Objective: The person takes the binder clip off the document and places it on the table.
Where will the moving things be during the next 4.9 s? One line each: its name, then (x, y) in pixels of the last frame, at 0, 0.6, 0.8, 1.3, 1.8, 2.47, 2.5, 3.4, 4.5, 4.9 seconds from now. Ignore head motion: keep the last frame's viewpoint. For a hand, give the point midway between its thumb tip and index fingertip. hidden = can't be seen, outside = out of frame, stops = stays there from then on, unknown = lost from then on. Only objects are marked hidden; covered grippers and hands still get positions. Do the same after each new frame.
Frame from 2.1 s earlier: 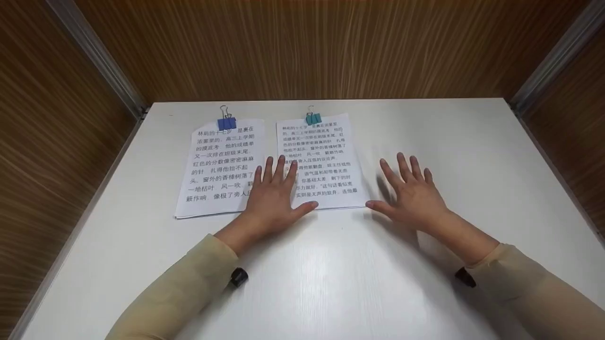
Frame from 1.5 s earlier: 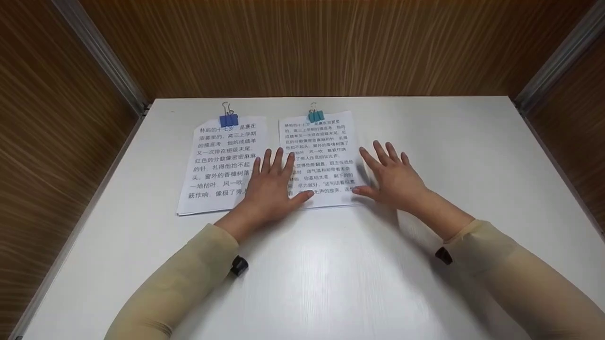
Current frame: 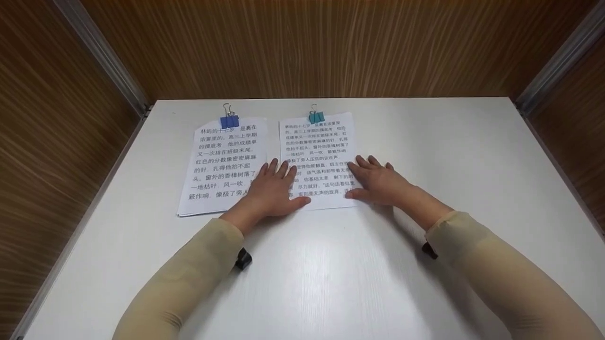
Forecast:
small-print paper stack: (320, 160) (328, 170) (332, 174) (338, 184) (344, 192) (350, 203) (349, 202) (352, 207) stops
teal binder clip: (316, 117) (324, 124) (327, 127) (334, 134) (340, 141) (345, 148) stops
right hand: (352, 176) (362, 188) (367, 193) (374, 203) (380, 214) (385, 225) (385, 225) (387, 231) stops

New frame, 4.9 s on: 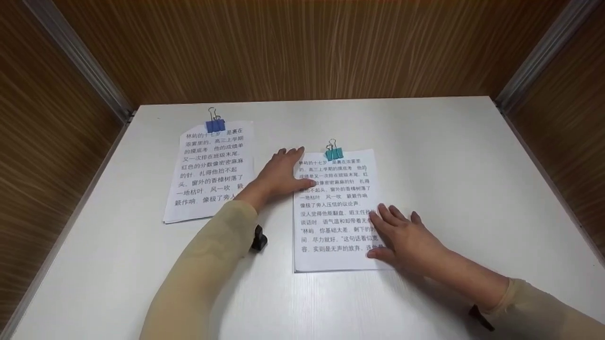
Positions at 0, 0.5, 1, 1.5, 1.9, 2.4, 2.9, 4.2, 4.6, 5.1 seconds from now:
small-print paper stack: (340, 209) (340, 209) (340, 208) (340, 209) (342, 208) (344, 208) (342, 209) (349, 219) stops
teal binder clip: (334, 153) (334, 153) (334, 153) (334, 153) (336, 152) (337, 149) (336, 148) (354, 151) stops
right hand: (375, 231) (375, 231) (375, 231) (375, 231) (375, 231) (378, 230) (392, 191) (358, 133) stops

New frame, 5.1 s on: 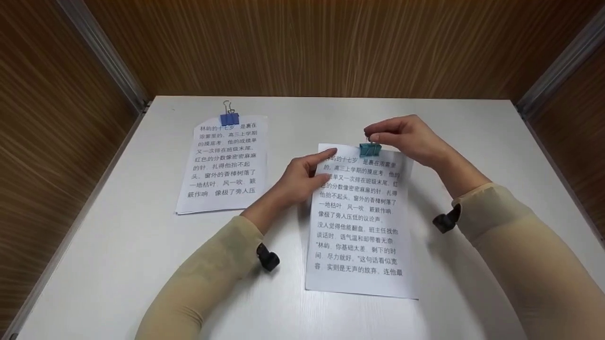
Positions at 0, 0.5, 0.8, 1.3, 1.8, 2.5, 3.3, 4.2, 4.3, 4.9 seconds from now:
teal binder clip: (370, 148) (398, 125) (426, 126) (461, 144) (471, 157) (473, 166) stops
left hand: (339, 161) (333, 162) (332, 162) (330, 162) (331, 163) (329, 163) (329, 166) (333, 200) (334, 209) (336, 234)
right hand: (372, 132) (407, 111) (438, 113) (472, 131) (479, 143) (485, 152) (485, 153) (414, 190) (403, 201) (387, 235)

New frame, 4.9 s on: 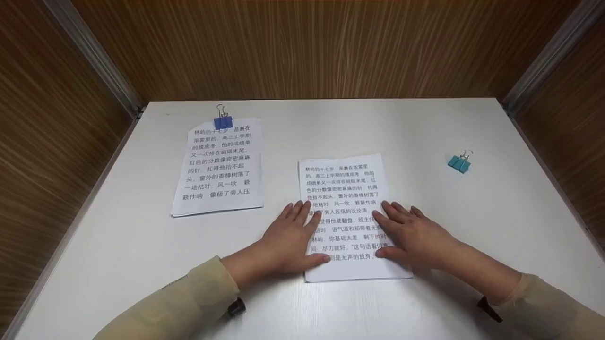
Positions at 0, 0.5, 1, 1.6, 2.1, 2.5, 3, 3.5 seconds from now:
small-print paper stack: (349, 215) (350, 215) (375, 203) (399, 195) (407, 193) stops
left hand: (330, 231) (331, 230) (357, 215) unknown
right hand: (379, 231) (381, 229) (405, 218) (424, 211) (431, 209) (433, 209) (432, 206) (414, 190)

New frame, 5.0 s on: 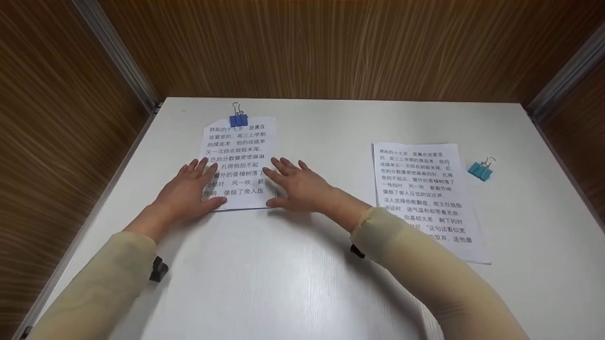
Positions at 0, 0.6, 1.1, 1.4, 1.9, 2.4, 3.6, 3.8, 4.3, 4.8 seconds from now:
large-print paper stack with blue clip: (236, 162) (236, 163) (244, 168) (254, 172) (271, 180) (285, 187) (302, 201) (304, 202) stops

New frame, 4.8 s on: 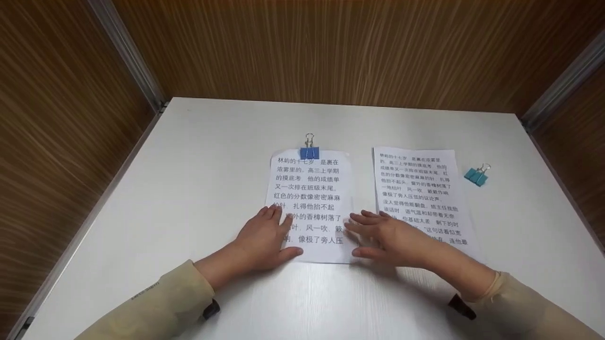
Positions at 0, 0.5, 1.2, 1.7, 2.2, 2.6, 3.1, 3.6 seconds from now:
right hand: (353, 236) (354, 180) (343, 154) (342, 157) (341, 160) (340, 151) stops

